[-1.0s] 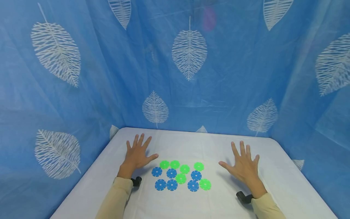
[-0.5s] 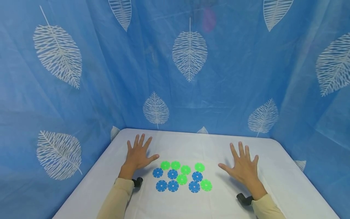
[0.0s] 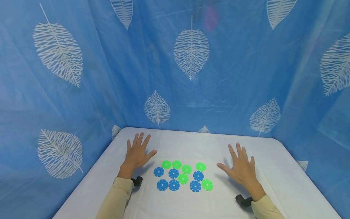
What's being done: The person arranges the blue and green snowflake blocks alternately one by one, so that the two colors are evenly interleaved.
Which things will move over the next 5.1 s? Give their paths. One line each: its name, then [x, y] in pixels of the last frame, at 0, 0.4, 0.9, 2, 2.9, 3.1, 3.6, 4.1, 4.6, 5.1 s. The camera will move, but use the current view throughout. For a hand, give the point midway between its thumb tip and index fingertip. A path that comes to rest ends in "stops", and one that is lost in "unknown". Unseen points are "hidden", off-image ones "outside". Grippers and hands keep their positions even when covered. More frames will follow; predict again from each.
blue snowflake block: [159, 172] [159, 172] [159, 172] [159, 172] [159, 172] [158, 172] [159, 172] [158, 169] [153, 153] [153, 147]
left hand: [154, 144] [152, 145] [155, 153] [158, 170] [159, 173] [159, 174] [159, 174] [158, 170] [152, 153] [153, 147]
right hand: [226, 155] [222, 155] [212, 165] [206, 184] [206, 186] stops

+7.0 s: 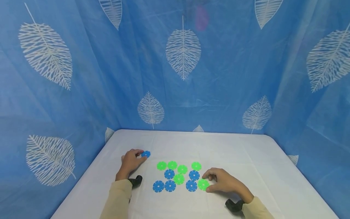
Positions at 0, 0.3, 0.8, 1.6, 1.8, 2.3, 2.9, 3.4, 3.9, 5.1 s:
green snowflake block: [203, 184] [203, 184] [203, 185] [202, 186] [202, 186] [204, 184] [195, 173] [177, 154] [166, 149] [155, 155]
right hand: [206, 186] [206, 186] [205, 187] [204, 188] [205, 188] [208, 186] [199, 174] [180, 157] [169, 150] [157, 156]

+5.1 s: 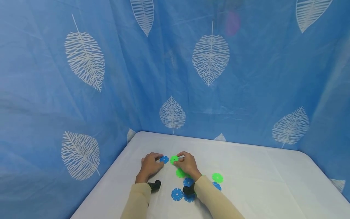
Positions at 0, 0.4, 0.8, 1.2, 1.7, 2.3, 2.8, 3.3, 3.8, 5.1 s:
right hand: [176, 161] [177, 161] [176, 161] [181, 156] [198, 151] [211, 151] [219, 160] [219, 172] [217, 183] [214, 199]

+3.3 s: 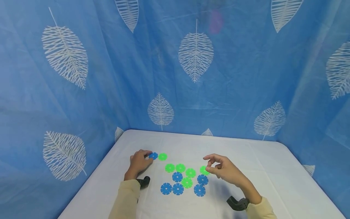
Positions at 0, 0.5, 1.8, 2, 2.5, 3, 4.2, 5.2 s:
right hand: [206, 164] [204, 175] [201, 190] [201, 190] [202, 192] stops

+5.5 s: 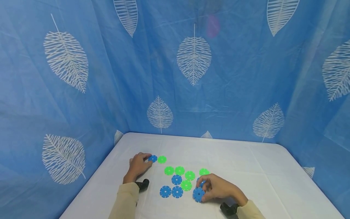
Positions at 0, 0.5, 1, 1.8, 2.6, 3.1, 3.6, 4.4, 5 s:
blue snowflake block: [199, 195] [198, 187] [191, 173] [180, 154] [174, 156] [172, 159] stops
right hand: [201, 195] [200, 188] [193, 174] [182, 155] [176, 157] [173, 160] [172, 160] [173, 162] [176, 157]

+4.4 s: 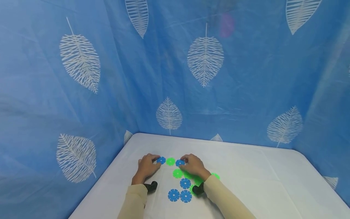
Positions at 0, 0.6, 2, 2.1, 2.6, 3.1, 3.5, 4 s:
right hand: [181, 165] [185, 160] [217, 164] [217, 165] [218, 168] [218, 172] [218, 175] [218, 178]

